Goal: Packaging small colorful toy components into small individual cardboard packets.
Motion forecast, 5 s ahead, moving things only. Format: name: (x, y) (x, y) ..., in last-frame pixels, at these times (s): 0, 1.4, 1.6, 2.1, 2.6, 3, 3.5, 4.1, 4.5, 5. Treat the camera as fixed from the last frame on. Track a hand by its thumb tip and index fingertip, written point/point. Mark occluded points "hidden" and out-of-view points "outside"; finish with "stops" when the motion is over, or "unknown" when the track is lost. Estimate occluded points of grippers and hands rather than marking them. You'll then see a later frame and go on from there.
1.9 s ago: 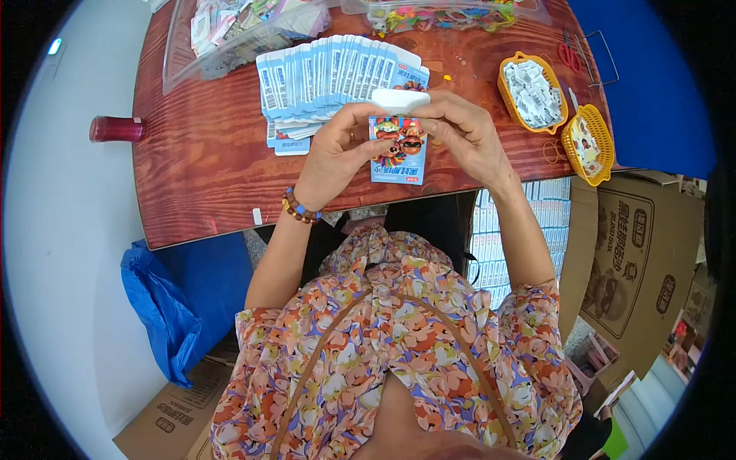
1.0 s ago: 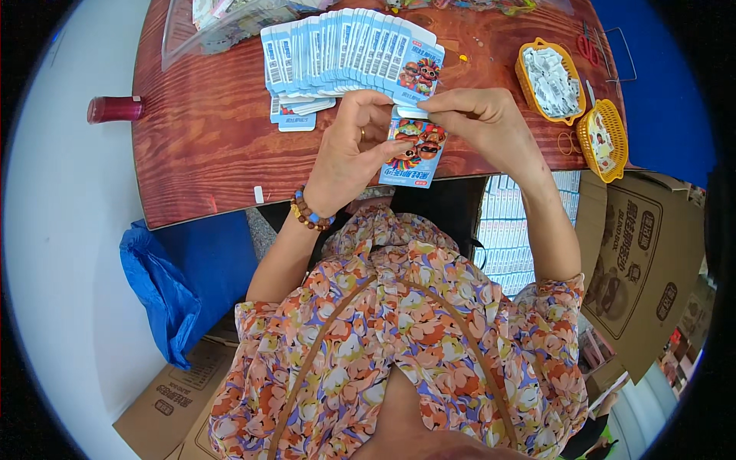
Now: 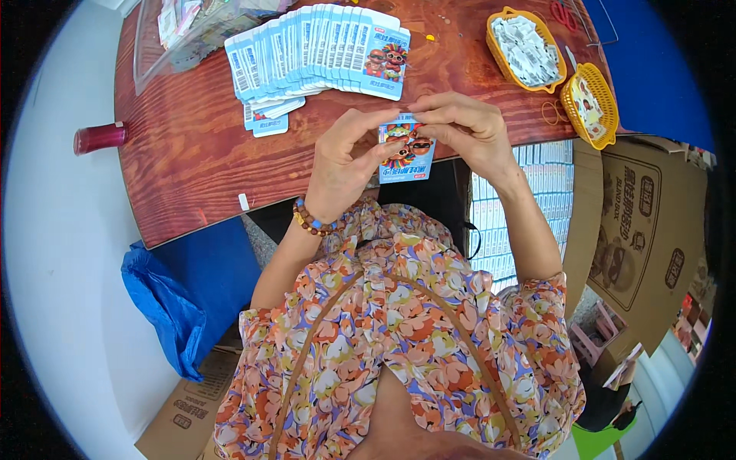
blue cartoon cardboard packet: (385, 60) (385, 60) (385, 60) (388, 58) (364, 98) (352, 92) (350, 103) (346, 144) (349, 148) (355, 159)
left hand: (396, 142)/(394, 112) (290, 90)/(269, 71) (362, 76)/(333, 45) (361, 68)/(344, 58) (374, 129)/(323, 68) (368, 124)/(317, 74) (358, 112)/(330, 88) (344, 138)/(330, 103) (350, 141)/(332, 103) (358, 147)/(324, 106)
right hand: (427, 131)/(416, 117) (549, 143)/(552, 139) (550, 148)/(556, 147) (510, 131)/(505, 113) (377, 66)/(375, 67) (375, 50)/(368, 46) (381, 90)/(376, 66) (367, 102)/(363, 90) (365, 84)/(357, 84) (370, 103)/(358, 97)

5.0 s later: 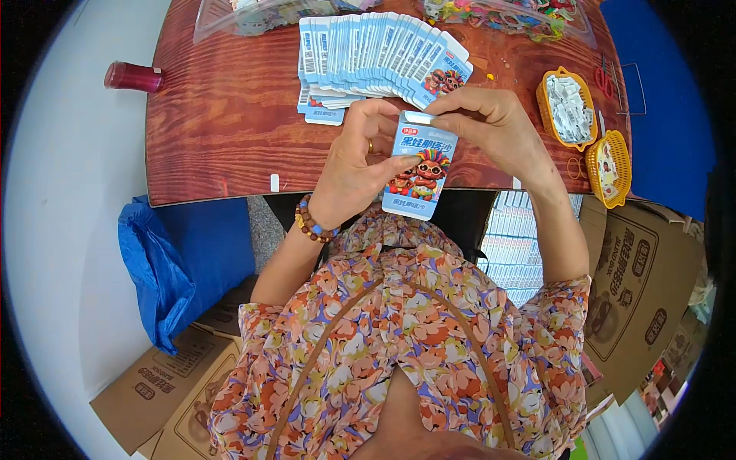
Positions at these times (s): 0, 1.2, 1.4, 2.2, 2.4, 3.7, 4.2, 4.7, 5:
blue cartoon cardboard packet: (419, 168) (424, 170) (425, 169) (377, 122) (311, 92) (356, 83) (377, 84) (375, 83) (394, 90)
white card with purple border: hidden hidden hidden outside outside (377, 26) (397, 52) (381, 71) (398, 85)
left hand: (416, 159)/(394, 112) (420, 162)/(422, 116) (422, 162)/(424, 121) (413, 144)/(327, 74) (357, 110)/(292, 62) (381, 100)/(337, 58) (397, 107)/(351, 53) (391, 108)/(350, 59) (403, 120)/(367, 65)
right hand: (439, 122)/(428, 113) (453, 144)/(446, 126) (451, 144)/(443, 127) (404, 104)/(389, 103) (361, 68)/(359, 68) (399, 18)/outside (423, 54)/(430, 42) (461, 22)/(457, 8) outside

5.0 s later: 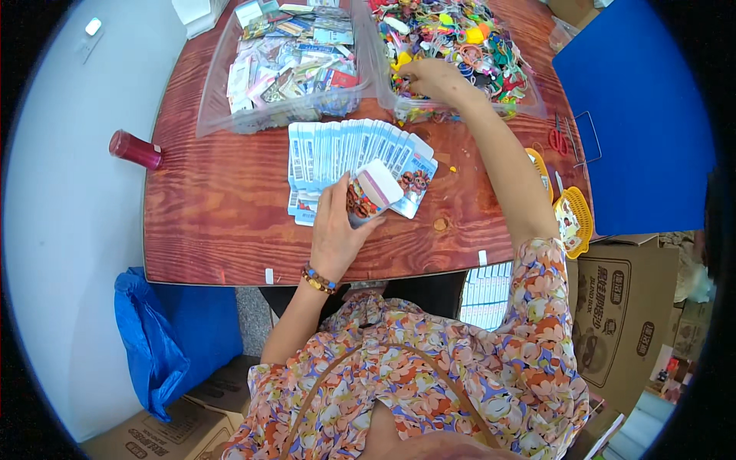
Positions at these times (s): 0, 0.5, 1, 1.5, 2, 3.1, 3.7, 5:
blue cartoon cardboard packet: (368, 195) (361, 186) (364, 183) (370, 148) (365, 165) (380, 168) (393, 187) (441, 205)
white card with purple border: (371, 187) (364, 177) (367, 174) (367, 165) (367, 156) hidden hidden hidden
left hand: (376, 219)/(344, 174) (375, 209)/(341, 163) (378, 206)/(343, 160) (383, 174)/(353, 128) (376, 190)/(339, 148) (397, 191)/(361, 149) (403, 211)/(378, 166) (441, 228)/(431, 179)
right hand: (411, 81)/(406, 73) (405, 87)/(400, 83) (405, 83)/(403, 80) (404, 115)/(400, 113) (425, 66)/(421, 63) (406, 129)/(399, 133) (503, 151)/(499, 147) (525, 184)/(525, 183)

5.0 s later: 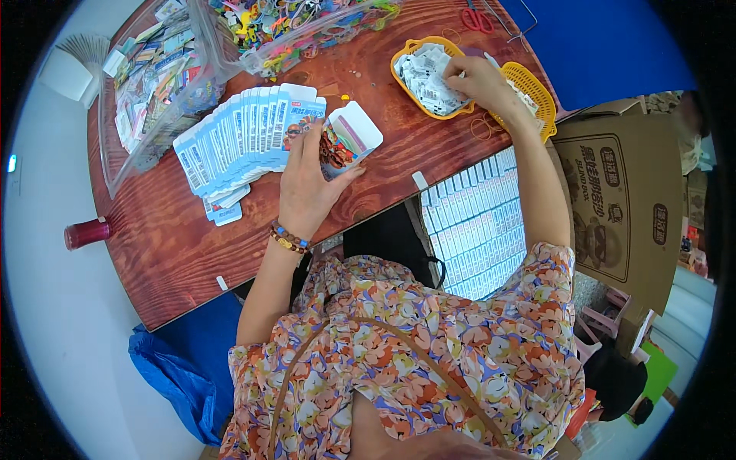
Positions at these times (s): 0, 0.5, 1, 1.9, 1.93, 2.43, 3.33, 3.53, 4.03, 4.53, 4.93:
blue cartoon cardboard packet: (344, 144) (346, 142) (367, 135) (376, 127) (370, 128) (371, 137) (357, 138) (338, 137) (326, 140) (324, 184) (318, 195)
small cream picture piece: hidden hidden hidden hidden hidden (511, 99) (358, 122) hidden hidden hidden hidden
left hand: (357, 168)/(320, 122) (361, 167)/(323, 119) (374, 165)/(343, 109) (382, 158)/(353, 109) (379, 158)/(348, 109) (386, 167)/(353, 117) (372, 165)/(334, 118) (358, 163)/(308, 121) (343, 157)/(302, 121) (312, 186)/(300, 156) (308, 192)/(300, 174)
right hand: (450, 81)/(450, 79) (458, 72)/(452, 68) (448, 71)/(443, 67) (414, 104)/(406, 93) (421, 95)/(411, 86) (508, 110)/(512, 108) (377, 114)/(378, 111) (374, 111)/(369, 102) (348, 145)/(342, 121) (341, 165)/(335, 153) (331, 172)/(322, 164)

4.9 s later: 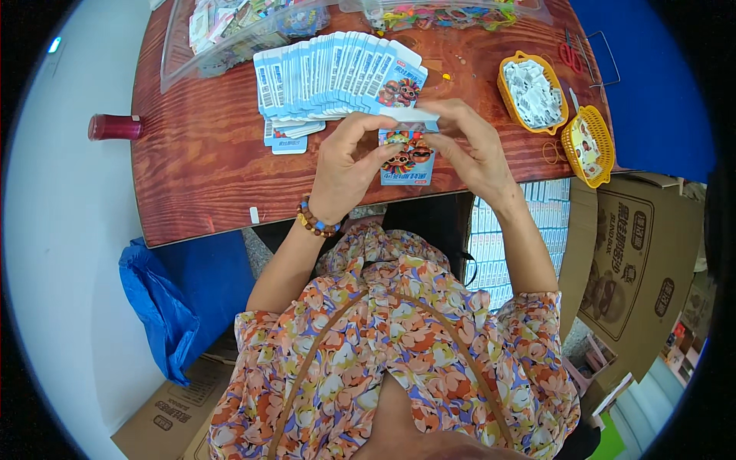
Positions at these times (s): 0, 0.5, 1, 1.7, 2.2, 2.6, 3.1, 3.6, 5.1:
blue cartoon cardboard packet: (407, 153) (407, 165) (405, 169) (414, 176) (418, 190) (492, 221) hidden hidden hidden
blue cartoon cardboard packet: (401, 89) (401, 89) (401, 89) (401, 89) (401, 89) (401, 89) (401, 89) (401, 89) (355, 93)
left hand: (396, 147)/(394, 127) (398, 156)/(391, 129) (398, 157)/(389, 118) (405, 162)/(409, 135) (409, 179)/(414, 163) (451, 212)/(458, 191) (390, 179)/(396, 150) (387, 112)/(358, 80) (376, 103)/(348, 82)
right hand: (429, 136)/(423, 126) (429, 138)/(414, 124) (430, 146)/(418, 132) (441, 166)/(433, 147) (441, 175)/(438, 163) (506, 224)/(502, 211) (538, 174)/(540, 174) (553, 194)/(559, 187) (382, 91)/(384, 65)

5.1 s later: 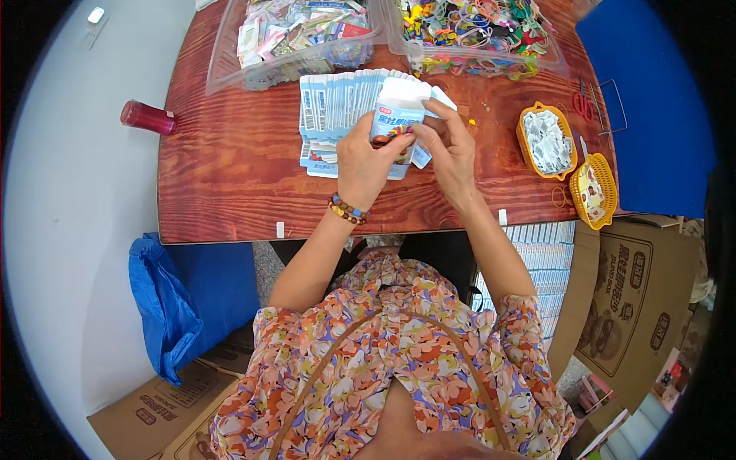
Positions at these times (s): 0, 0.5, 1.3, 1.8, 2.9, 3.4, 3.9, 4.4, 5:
blue cartoon cardboard packet: (394, 130) (400, 168) (402, 188) (409, 198) (410, 190) (350, 143) (317, 159) (322, 159) (326, 139)
blue and red card pouch: (353, 37) (353, 37) (353, 37) (353, 37) (353, 37) (353, 37) hidden hidden (338, 53)
left hand: (412, 141)/(388, 118) (391, 165)/(378, 125) (390, 185)/(391, 147) (401, 193)/(394, 151) (402, 185)/(402, 150) (372, 164)/(322, 123) (343, 175)/(302, 140) (347, 176)/(306, 140) (344, 157)/(301, 127)
right hand: (418, 131)/(422, 107) (424, 139)/(421, 129) (422, 151)/(416, 143) (428, 156)/(415, 147) (429, 165)/(417, 150) (358, 139)/(348, 146) (356, 35)/(352, 22) (353, 32)/(351, 21) (340, 16)/(343, 20)

